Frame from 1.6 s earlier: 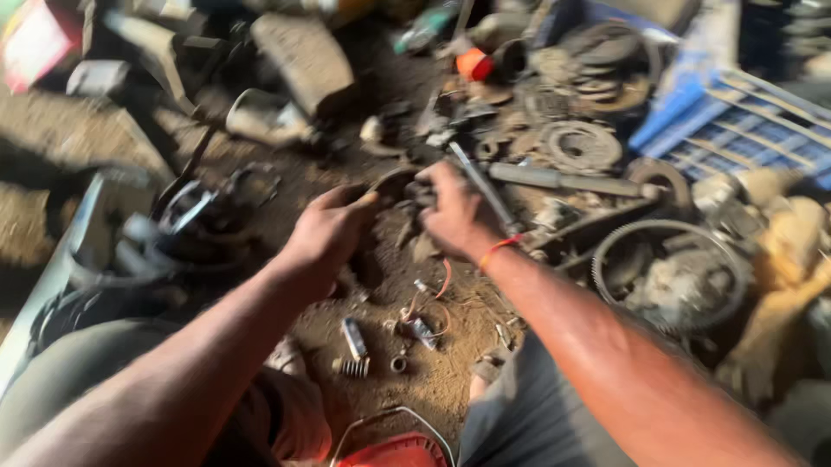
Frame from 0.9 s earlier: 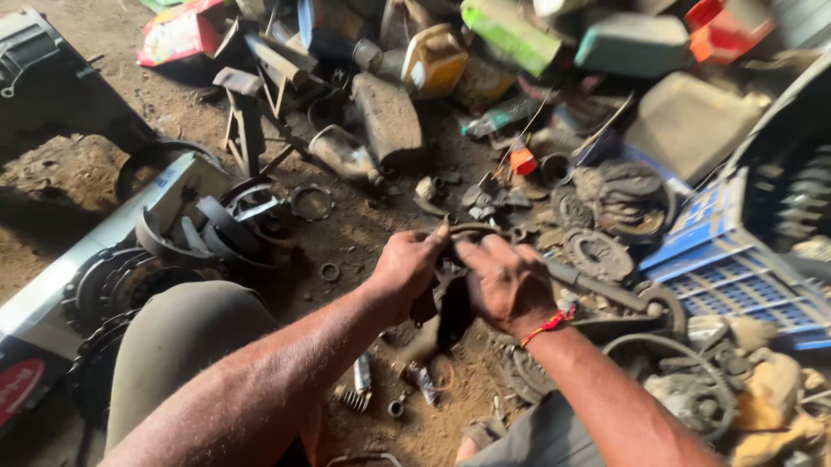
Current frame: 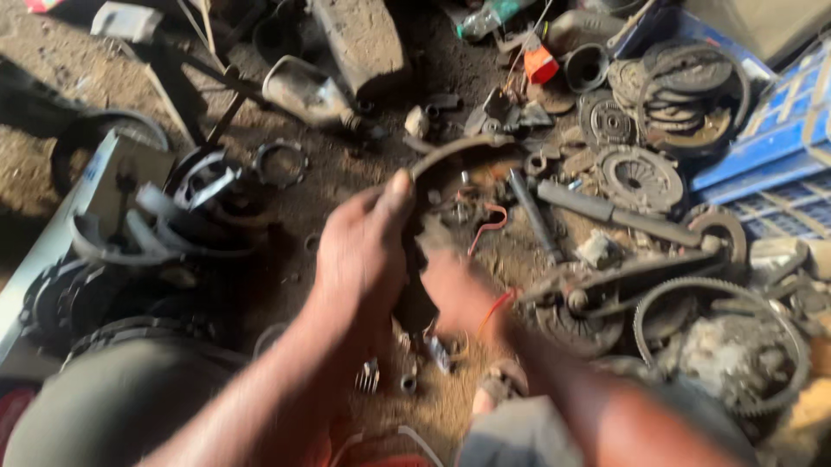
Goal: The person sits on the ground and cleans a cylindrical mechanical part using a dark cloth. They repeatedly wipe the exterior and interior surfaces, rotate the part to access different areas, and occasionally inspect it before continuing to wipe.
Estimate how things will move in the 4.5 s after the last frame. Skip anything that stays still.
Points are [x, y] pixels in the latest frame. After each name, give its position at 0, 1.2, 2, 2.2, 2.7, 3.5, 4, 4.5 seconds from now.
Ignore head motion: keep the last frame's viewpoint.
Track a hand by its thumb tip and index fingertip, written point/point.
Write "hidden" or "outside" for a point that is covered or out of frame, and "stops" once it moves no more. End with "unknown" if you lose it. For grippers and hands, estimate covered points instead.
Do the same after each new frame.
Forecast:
curved metal brake shoe: [422, 169] [416, 236] [444, 228] [453, 228] [445, 275] [433, 262] [420, 246] [441, 252]
dark cloth rag: [435, 240] [505, 251] [477, 286] [505, 230] [461, 255] [459, 306] [505, 296] [510, 331]
left hand: [401, 184]/[417, 209] [402, 246]/[412, 281] [432, 235]/[432, 248] [441, 236]/[454, 256] [417, 227]/[439, 251] [422, 215]/[435, 244] [387, 190]/[418, 214] [386, 185]/[442, 196]
right hand: [456, 279]/[452, 277] [505, 228]/[516, 207] [498, 225]/[475, 222] [528, 229]/[501, 218] [476, 248]/[443, 220] [479, 312]/[438, 307] [546, 248]/[521, 228] [528, 270]/[495, 249]

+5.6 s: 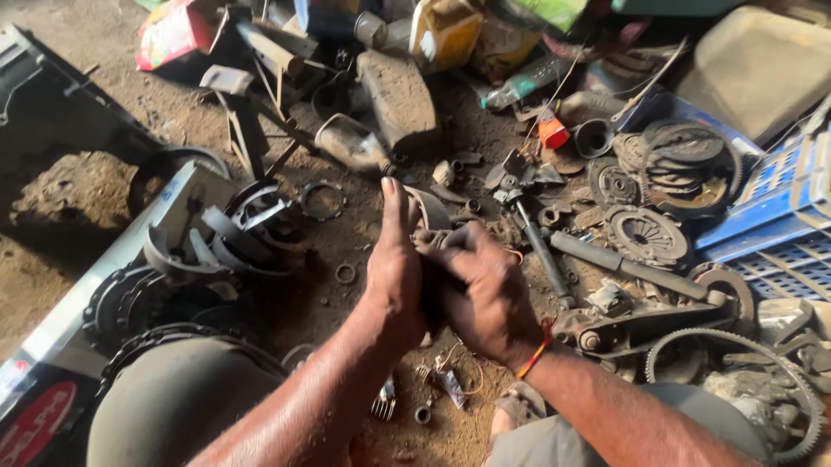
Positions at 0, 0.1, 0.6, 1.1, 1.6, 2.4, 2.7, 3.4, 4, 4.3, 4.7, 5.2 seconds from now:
curved metal brake shoe: [426, 221] [439, 209] [488, 245] [497, 248] [454, 223] [495, 238] [481, 238] [437, 253] [453, 287] [426, 281] [442, 262] [423, 252]
dark cloth rag: [435, 253] [445, 287] [496, 252] [473, 222] [501, 231] [550, 247] [527, 250] [522, 216] [471, 235] [445, 300] [504, 248] [436, 290]
left hand: [384, 185]/[435, 203] [403, 184]/[446, 220] [477, 235]/[503, 271] [522, 268]/[509, 274] [485, 235]/[482, 279] [442, 210]/[433, 230] [439, 220]/[456, 240] [397, 174]/[439, 200] [447, 195]/[462, 230] [421, 190]/[425, 215] [439, 190]/[437, 211] [411, 190]/[420, 217]
right hand: [429, 274]/[417, 248] [448, 242]/[433, 223] [503, 215]/[490, 208] [497, 202]/[466, 217] [454, 247]/[450, 209] [590, 172]/[570, 191] [573, 177]/[549, 190] [547, 190]/[548, 171] [474, 238]/[463, 223] [462, 291]/[441, 284] [509, 217]/[498, 211] [456, 302]/[413, 282]

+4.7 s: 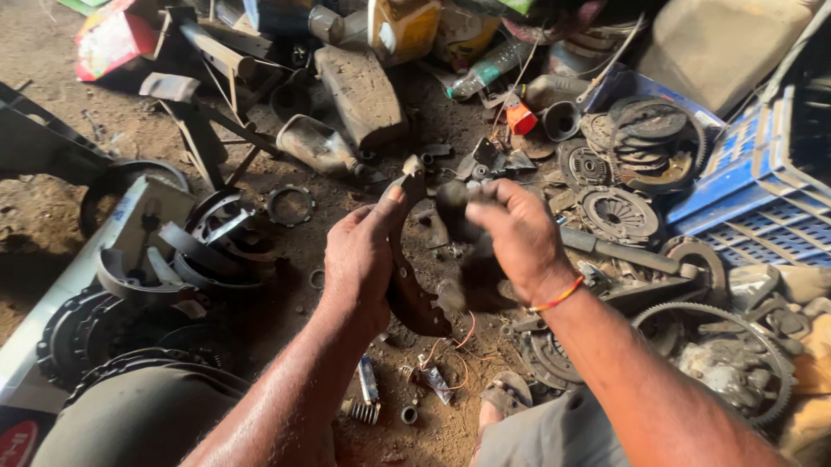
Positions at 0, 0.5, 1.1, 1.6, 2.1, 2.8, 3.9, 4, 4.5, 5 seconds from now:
curved metal brake shoe: [405, 266] [390, 257] [425, 278] [444, 303] [431, 280] [430, 267] [195, 226] [173, 241] [136, 254] [136, 254]
dark cloth rag: [467, 246] [396, 298] [503, 232] [461, 263] [514, 209] [470, 237] [514, 269] [506, 259] [516, 271] [543, 282]
left hand: [394, 193]/[397, 213] [364, 194]/[378, 222] [389, 203]/[414, 229] [415, 231]/[438, 243] [404, 221]/[427, 252] [376, 208]/[393, 211] [208, 213]/[187, 204] [176, 217]/[143, 215] [120, 268]/[95, 276] [195, 405]/[171, 408]
right hand: [470, 214]/[458, 208] [417, 309]/[371, 292] [538, 172]/[532, 163] [447, 219]/[450, 200] [533, 166]/[527, 161] [467, 210]/[454, 205] [517, 194]/[507, 182] [507, 195]/[499, 182] [513, 196]/[509, 183] [531, 188]/[527, 187]

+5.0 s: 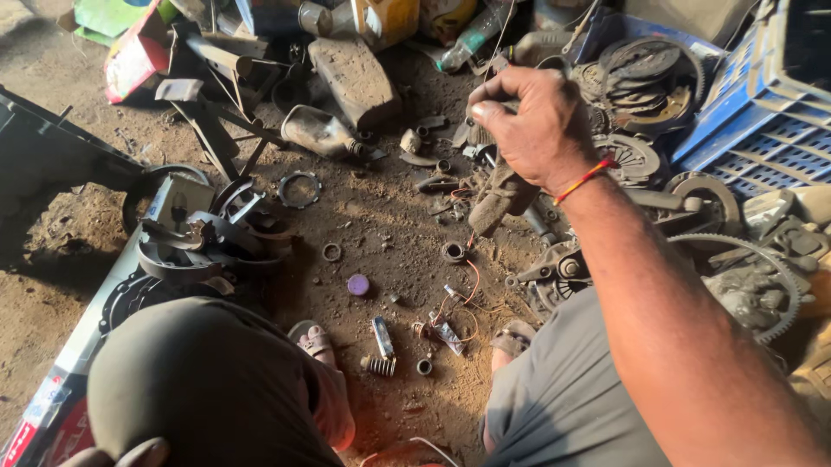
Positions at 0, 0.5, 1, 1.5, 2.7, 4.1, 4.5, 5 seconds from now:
dark cloth rag: [500, 192] [496, 192] [515, 205] [482, 262] [374, 236] [427, 188] [370, 144] [365, 173]
round metal bearing: [453, 252] [453, 252] [453, 252] [453, 252] [387, 209] [370, 192] [396, 203] [388, 203]
left hand: [210, 310]/[193, 317] [256, 333]/[238, 343] [327, 364]/[304, 368] [397, 198]/[377, 201] [336, 193]/[358, 193] [314, 158]/[345, 165] [345, 157]/[374, 173] [344, 163]/[366, 179]
right hand: [475, 105]/[474, 106] [474, 113]/[476, 109] [499, 131]/[497, 128] [471, 233]/[473, 221] [362, 222]/[352, 187] [433, 170]/[414, 169] [386, 148]/[367, 128] [376, 191]/[364, 168]

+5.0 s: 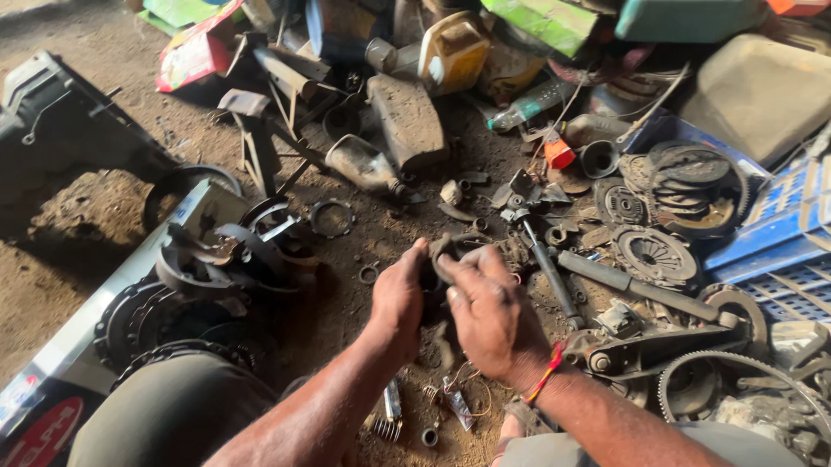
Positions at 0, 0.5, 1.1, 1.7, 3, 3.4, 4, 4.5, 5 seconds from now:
dark cloth rag: [447, 266] [494, 275] [445, 264] [521, 266] [505, 262] [471, 263] [477, 261] [441, 275] [519, 257]
round metal bearing: [432, 272] [425, 258] [427, 274] [430, 263] [428, 259] [443, 284] [458, 290] [450, 273] [443, 255]
left hand: [416, 241]/[434, 261] [405, 225]/[425, 245] [404, 230]/[428, 254] [420, 217]/[434, 237] [410, 227]/[434, 243] [433, 246]/[467, 246] [443, 268]/[457, 281] [402, 244]/[416, 257] [410, 240]/[442, 239]
right hand: [456, 289]/[446, 259] [508, 244]/[497, 237] [448, 303]/[442, 274] [542, 233]/[529, 237] [544, 231]/[517, 231] [447, 284]/[444, 272] [469, 270]/[460, 263] [441, 310]/[437, 301] [547, 219]/[534, 223]

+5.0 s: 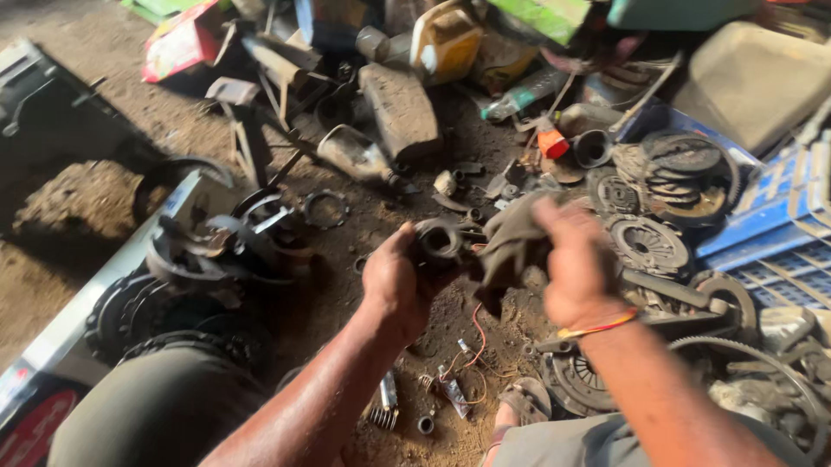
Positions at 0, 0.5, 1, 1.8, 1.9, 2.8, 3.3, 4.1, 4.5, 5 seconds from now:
dark cloth rag: [513, 244] [492, 222] [463, 225] [535, 225] [515, 229] [476, 248] [482, 253] [522, 221] [561, 212] [472, 245]
round metal bearing: [438, 244] [451, 249] [454, 252] [458, 256] [455, 255] hidden hidden [489, 274] [484, 268] [452, 263]
left hand: [405, 228]/[437, 227] [429, 231]/[458, 210] [439, 234]/[481, 231] [429, 249]/[447, 225] [429, 250]/[447, 224] [454, 245]/[475, 232] [494, 292]/[491, 270] [495, 294]/[487, 248] [491, 288]/[483, 243] [484, 288]/[454, 216]
right hand: [541, 206]/[528, 210] [497, 242]/[482, 222] [460, 249]/[464, 232] [570, 200]/[560, 186] [559, 203]/[547, 180] [479, 244]/[475, 226] [493, 245]/[492, 240] [561, 200]/[548, 194] [626, 179]/[596, 162] [475, 252]/[472, 239]

